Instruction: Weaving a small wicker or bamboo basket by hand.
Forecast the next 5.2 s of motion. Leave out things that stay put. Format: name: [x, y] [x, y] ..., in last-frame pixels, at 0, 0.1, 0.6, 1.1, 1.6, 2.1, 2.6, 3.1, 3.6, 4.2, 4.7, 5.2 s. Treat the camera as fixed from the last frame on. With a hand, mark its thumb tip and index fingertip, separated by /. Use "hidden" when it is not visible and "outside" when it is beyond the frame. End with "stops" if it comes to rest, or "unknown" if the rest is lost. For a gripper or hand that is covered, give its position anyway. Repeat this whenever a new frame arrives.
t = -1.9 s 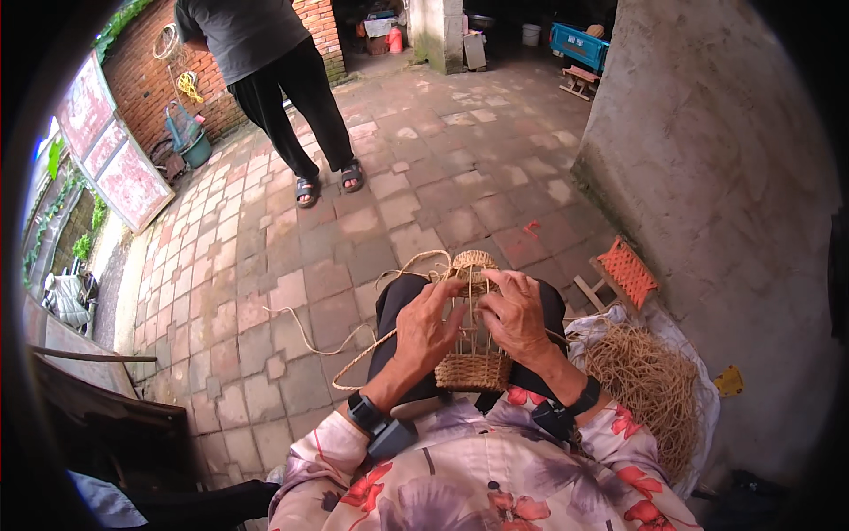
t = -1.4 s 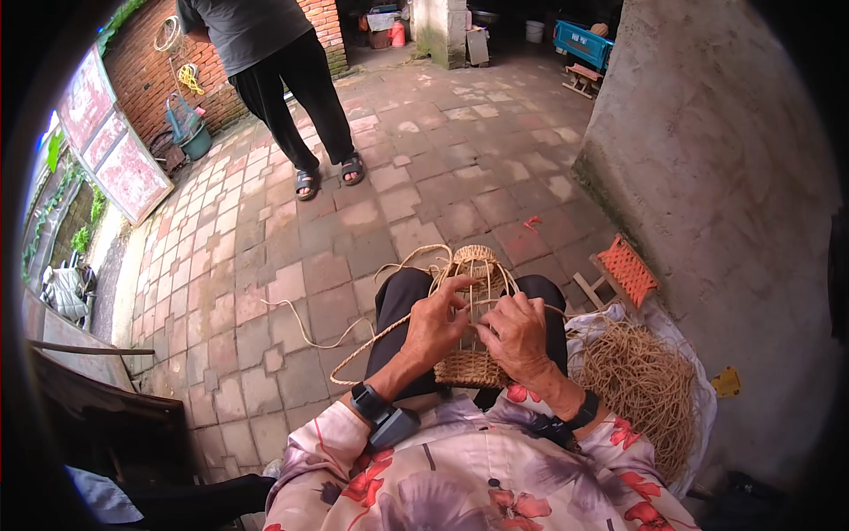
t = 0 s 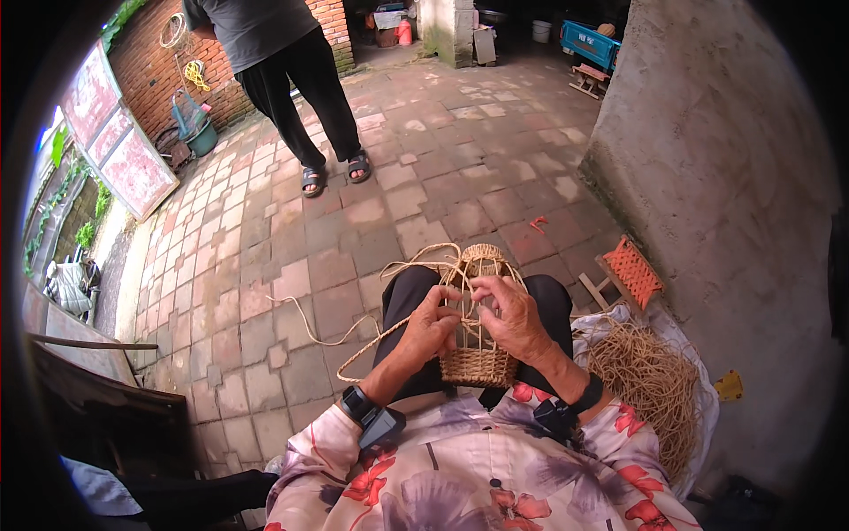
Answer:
long straw weaving cord: [467, 297] [466, 298] [484, 314] [507, 313] [493, 281] [472, 288] [458, 312] [462, 293] [448, 282] [451, 282] [457, 269] [456, 284]
left hand: [457, 320]/[458, 298] [456, 321]/[457, 297] [452, 322]/[460, 301] [482, 317]/[471, 312] [473, 309]/[490, 276] [419, 311]/[420, 302] [446, 322]/[446, 312] [458, 314]/[459, 290] [461, 321]/[458, 288] [452, 327]/[446, 294] stops
right hand: [484, 309]/[480, 285] [482, 309]/[469, 278] [503, 310]/[504, 307] [530, 310]/[539, 309] [492, 305]/[495, 293] [504, 308]/[508, 298] [468, 315]/[477, 316] [481, 310]/[469, 277] [468, 313]/[444, 272] [472, 311]/[452, 274] [480, 266]/[468, 259] [483, 314]/[473, 292]

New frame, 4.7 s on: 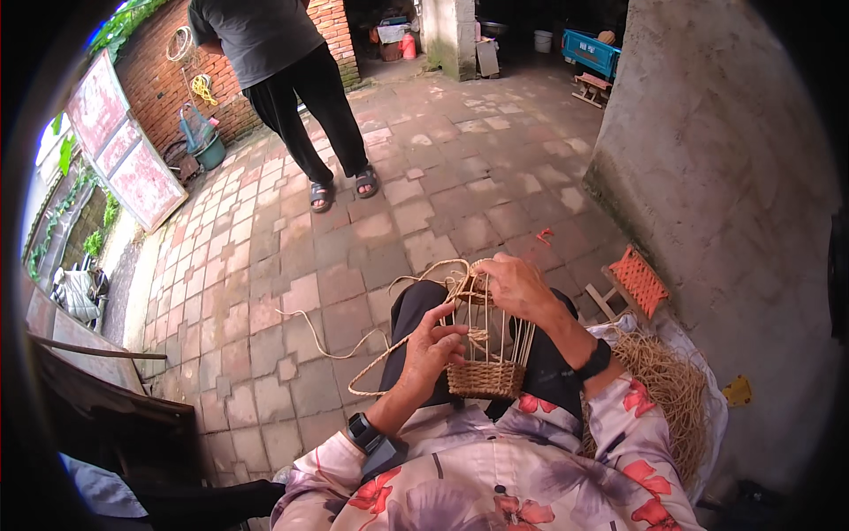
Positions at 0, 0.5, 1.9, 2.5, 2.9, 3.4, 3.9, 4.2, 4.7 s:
long straw weaving cord: [463, 284] [463, 298] [476, 293] [478, 324] [470, 305] [464, 321] [465, 317] [500, 322] [497, 326]
left hand: [456, 339]/[452, 308] [458, 336]/[453, 311] [457, 332]/[456, 306] [456, 331]/[455, 304] [461, 332]/[461, 303] [466, 329]/[466, 305] [467, 328]/[465, 310] [466, 329]/[470, 323] [474, 331]/[473, 329]
right hand: [485, 281]/[474, 274] [489, 328]/[479, 306] [509, 316]/[500, 297] [508, 364]/[497, 344] [485, 327]/[482, 320] [479, 333]/[476, 319] [484, 329]/[477, 318] [539, 316]/[544, 314] [523, 349]/[509, 336]

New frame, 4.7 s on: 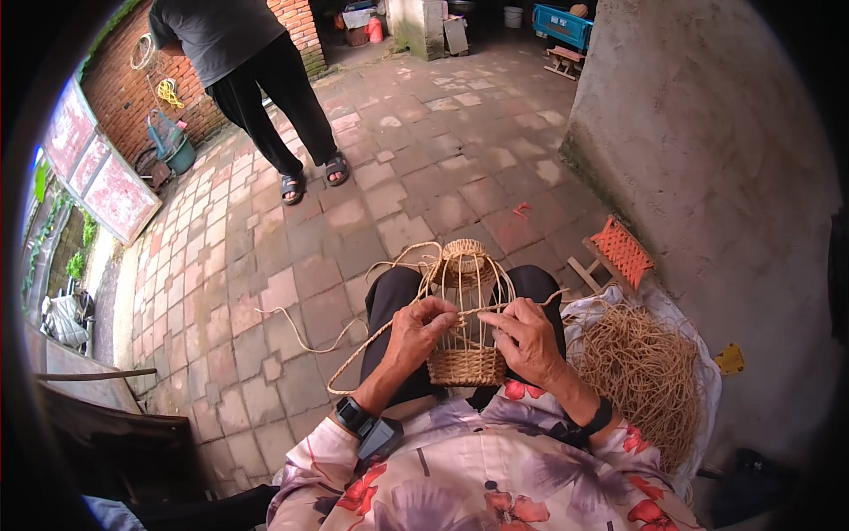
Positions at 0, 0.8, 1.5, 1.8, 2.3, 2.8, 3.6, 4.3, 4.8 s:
long straw weaving cord: [475, 311] [472, 312] [473, 311] [471, 312] [457, 317] [470, 318] [468, 309] [476, 319] [473, 317]
left hand: [452, 317]/[451, 314] [446, 322]/[460, 311] [450, 322]/[461, 301] [444, 320]/[457, 300] [445, 318]/[454, 296] [444, 319]/[453, 298] [447, 318]/[456, 296] [449, 321]/[458, 301] [441, 330]/[440, 324]
right hand: [505, 333]/[488, 320] [485, 333]/[470, 324] [491, 339]/[476, 325] [487, 339]/[469, 326] [481, 332]/[468, 319] [490, 322]/[496, 320] [500, 310]/[505, 311] [507, 322]/[514, 324] [502, 326]/[506, 294]

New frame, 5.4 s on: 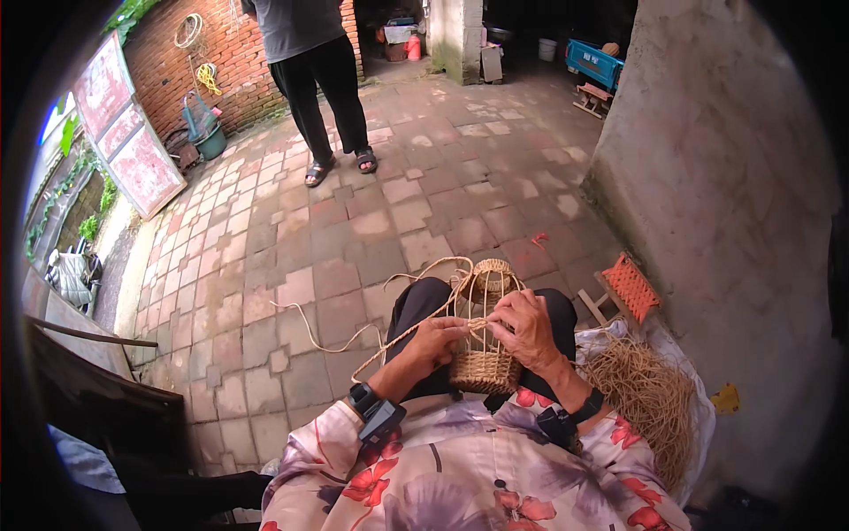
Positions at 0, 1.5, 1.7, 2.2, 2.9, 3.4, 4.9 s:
long straw weaving cord: [479, 321] [489, 320] [490, 319] [503, 315] [470, 294] [506, 319] [484, 327]
left hand: [465, 327]/[471, 329] [470, 316]/[468, 313] [477, 324]/[475, 314] [487, 321]/[484, 316] [484, 323]/[486, 318] [466, 317]/[468, 310] [464, 331]/[456, 300]
right hand: [492, 326]/[494, 321] [506, 324]/[512, 324] [508, 325]/[512, 323] [515, 327]/[514, 321] [490, 309]/[492, 299] [557, 296]/[550, 278] [506, 334]/[510, 336]

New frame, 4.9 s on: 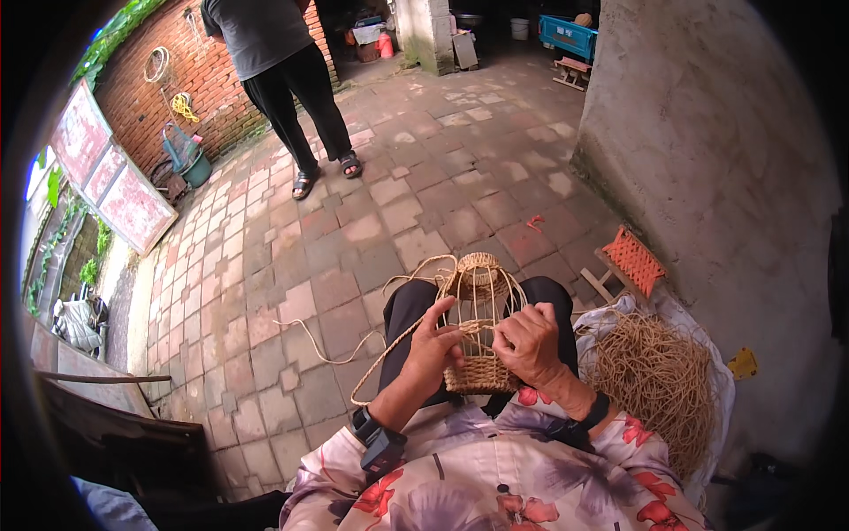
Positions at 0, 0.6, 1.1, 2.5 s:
left hand: [460, 333]/[449, 301] [461, 333]/[457, 301] [458, 332]/[455, 300] [427, 314]/[441, 319]
right hand: [504, 331]/[508, 334] [489, 335]/[485, 329] [482, 335]/[486, 330] [503, 324]/[489, 321]

